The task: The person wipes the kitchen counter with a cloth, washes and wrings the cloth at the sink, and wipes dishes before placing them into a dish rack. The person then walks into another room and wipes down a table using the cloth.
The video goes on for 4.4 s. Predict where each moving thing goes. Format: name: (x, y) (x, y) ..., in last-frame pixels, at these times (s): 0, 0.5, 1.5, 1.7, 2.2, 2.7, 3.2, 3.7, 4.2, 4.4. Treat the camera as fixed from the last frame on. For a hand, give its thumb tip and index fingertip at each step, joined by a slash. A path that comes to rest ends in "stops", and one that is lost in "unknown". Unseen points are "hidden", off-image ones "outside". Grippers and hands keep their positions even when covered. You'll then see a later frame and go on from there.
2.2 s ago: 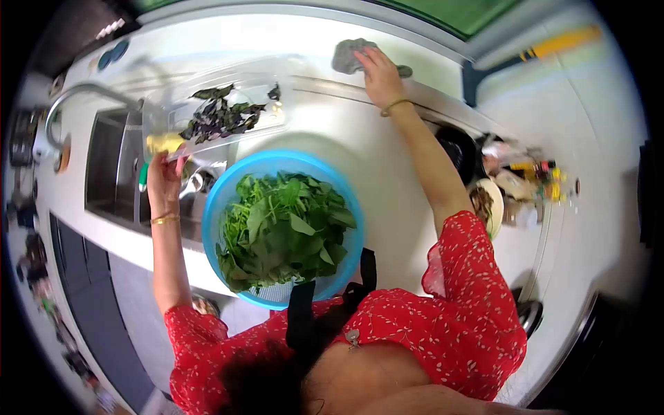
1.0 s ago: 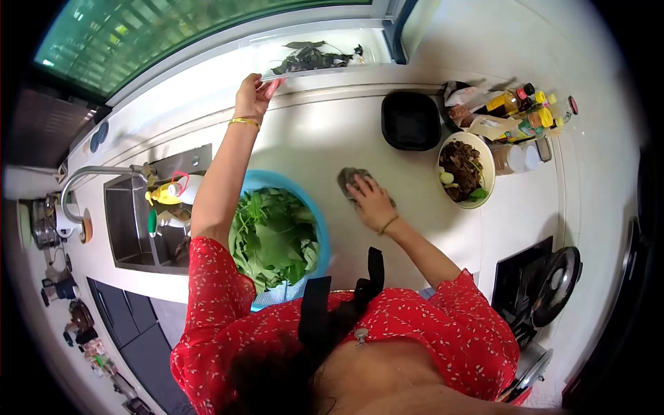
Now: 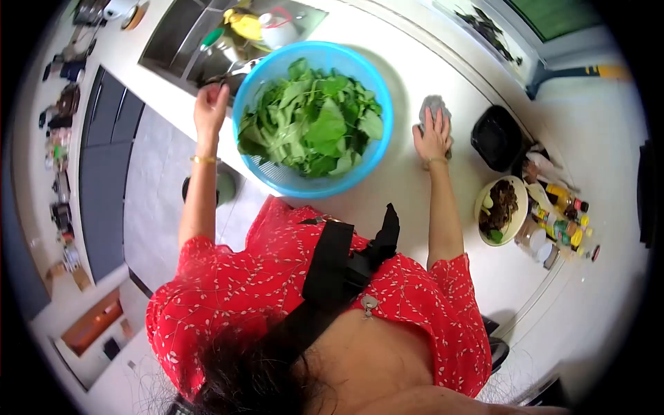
grey cloth: (433, 111) (403, 157) (368, 180) (382, 179) (369, 190) (398, 175) (400, 160) (402, 155) (391, 168) (408, 135)
blue colander of leafy greens: (312, 119) (322, 123) (318, 94) (341, 113) (342, 121) (344, 117) (333, 117) (336, 115) (336, 116) (337, 109)
left hand: (226, 89)/(219, 90) (265, 151)/(272, 152) (267, 143)/(272, 135) (290, 156)/(294, 155) (301, 165)/(304, 163) (287, 153)/(296, 154) (307, 174)/(309, 174) (307, 168)/(309, 168) (305, 168)/(308, 167) (290, 149)/(294, 150)
right hand: (416, 129)/(428, 110) (398, 174)/(401, 152) (383, 182)/(379, 169) (389, 172)/(401, 167) (383, 179)/(388, 175) (404, 161)/(405, 157) (400, 145)/(400, 146) (405, 135)/(402, 138) (401, 151)/(399, 150) (409, 120)/(408, 123)

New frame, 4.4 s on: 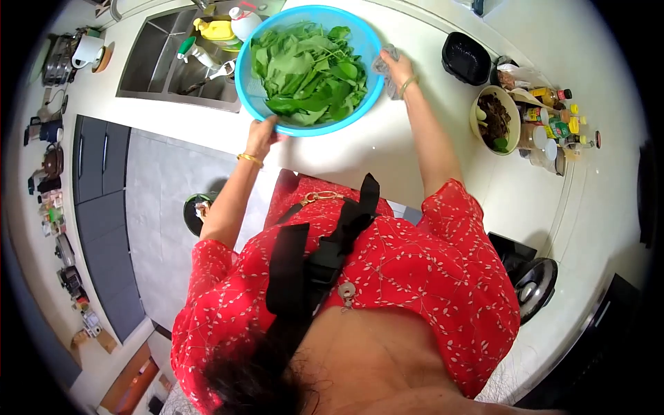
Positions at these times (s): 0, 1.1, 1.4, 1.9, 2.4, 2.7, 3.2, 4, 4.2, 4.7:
grey cloth: (386, 68) (367, 103) (345, 111) (378, 84) (383, 60) (369, 109) (355, 116) (367, 123) (397, 101) (360, 130)
blue colander of leafy greens: (310, 71) (311, 66) (306, 59) (310, 60) (311, 60) (315, 63) (314, 64) (316, 67) (325, 71) (326, 70)
left hand: (277, 115)/(282, 118) (309, 114)/(309, 115) (307, 109)/(308, 112) (300, 110)/(299, 109) (282, 108)/(283, 110) (273, 107)/(270, 102) (293, 111)/(301, 118) (286, 120)/(291, 123) (285, 121)/(288, 123) (296, 115)/(285, 109)
right hand: (382, 54)/(381, 59) (372, 83)/(370, 92) (358, 92)/(367, 98) (383, 62)/(379, 74) (382, 46)/(386, 57) (372, 87)/(371, 97) (362, 99)/(363, 103) (386, 99)/(379, 101) (403, 81)/(396, 89) (371, 113)/(377, 113)

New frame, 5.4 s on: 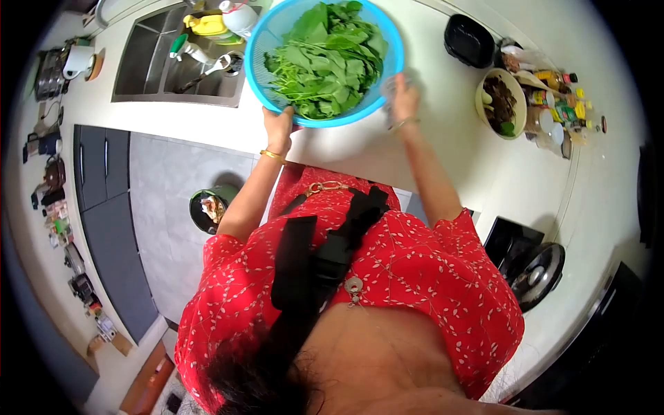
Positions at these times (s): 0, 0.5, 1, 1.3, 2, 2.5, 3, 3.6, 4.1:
grey cloth: (390, 95) (417, 76) (349, 30) (425, 60) (482, 178) (380, 161) (299, 118) (189, 96) (181, 128)
blue colander of leafy greens: (324, 60) (270, 53) (184, 74) (303, 59) (333, 78) (373, 20) stops
left hand: (292, 109)/(279, 101) (240, 120)/(243, 121) (181, 163)/(182, 159) (235, 160)/(238, 160) (286, 122)/(289, 115) (236, 120)/(247, 121) (214, 193)/(219, 191) (194, 196)/(197, 191) (151, 192)/(154, 190)
right hand: (397, 76)/(391, 87) (402, 82)/(415, 72) (355, 40)/(345, 31) (426, 71)/(425, 64) (481, 187)/(489, 176) (374, 185)/(384, 156) (301, 142)/(302, 112) (195, 105)/(193, 90) (197, 125)/(183, 125)

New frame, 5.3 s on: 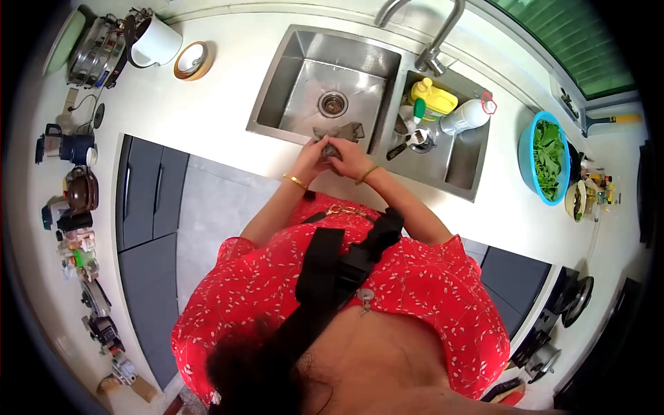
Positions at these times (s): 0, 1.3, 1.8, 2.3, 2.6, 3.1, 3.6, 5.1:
grey cloth: (330, 149) (375, 62) (374, 86) (365, 79) (364, 72) (373, 78) (362, 92) (354, 82)
left hand: (324, 135)/(329, 139) (368, 70)/(368, 60) (384, 56)/(378, 56) (363, 66)/(357, 61) (362, 63)/(356, 67) (380, 72)/(379, 70) (372, 69)/(366, 77) (352, 75)/(344, 73)
right hand: (332, 157)/(327, 141) (455, 81)/(458, 65) (454, 80)/(457, 64) (368, 67)/(369, 69) (372, 66)/(372, 73) (374, 77)/(374, 81) (373, 73)/(370, 78) (360, 60)/(352, 74)

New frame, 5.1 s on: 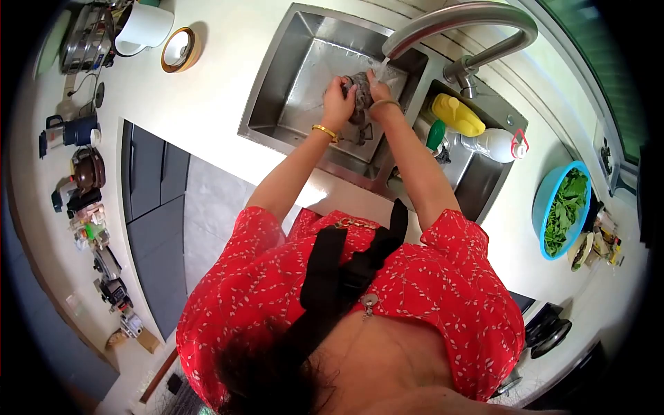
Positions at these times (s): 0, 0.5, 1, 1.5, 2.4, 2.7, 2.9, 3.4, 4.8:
grey cloth: (359, 93) (372, 91) (382, 85) (370, 86) (379, 87) (368, 98) (367, 91) (360, 75) (361, 100)
left hand: (357, 86)/(347, 82) (378, 71)/(366, 69) (385, 90)/(376, 85) (379, 88)/(369, 79) (392, 92)/(375, 82) (374, 75)/(364, 80) (377, 74)/(368, 71) (351, 53)/(359, 49) (374, 98)/(368, 100)
right hand: (371, 65)/(360, 79) (377, 71)/(366, 82) (392, 77)/(367, 78) (387, 72)/(366, 76) (390, 76)/(370, 79) (371, 80)/(363, 80) (369, 90)/(367, 86) (368, 95)/(371, 92) (351, 69)/(347, 75)

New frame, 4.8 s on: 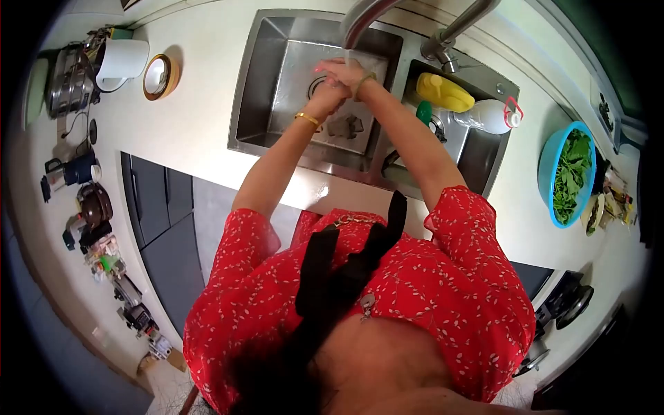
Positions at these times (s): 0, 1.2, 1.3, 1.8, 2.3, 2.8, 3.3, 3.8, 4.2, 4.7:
grey cloth: (337, 95) (358, 74) (345, 71) (347, 75) (353, 82) (358, 78) (345, 79) (333, 80) (324, 79) (349, 79)
left hand: (350, 91)/(345, 94) (360, 71)/(358, 69) (345, 63)/(343, 65) (332, 49)/(333, 48) (353, 63)/(357, 58) (350, 66)/(356, 62) (342, 62)/(349, 59) (312, 70)/(316, 75) (321, 68)/(330, 70) (353, 69)/(361, 71)
right hand: (321, 66)/(319, 73) (354, 85)/(363, 75) (346, 81)/(355, 69) (358, 105)/(355, 101) (435, 65)/(439, 56) (453, 67)/(462, 51) (345, 90)/(353, 76) (346, 68)/(349, 62) (336, 83)/(334, 76) (364, 80)/(361, 71)

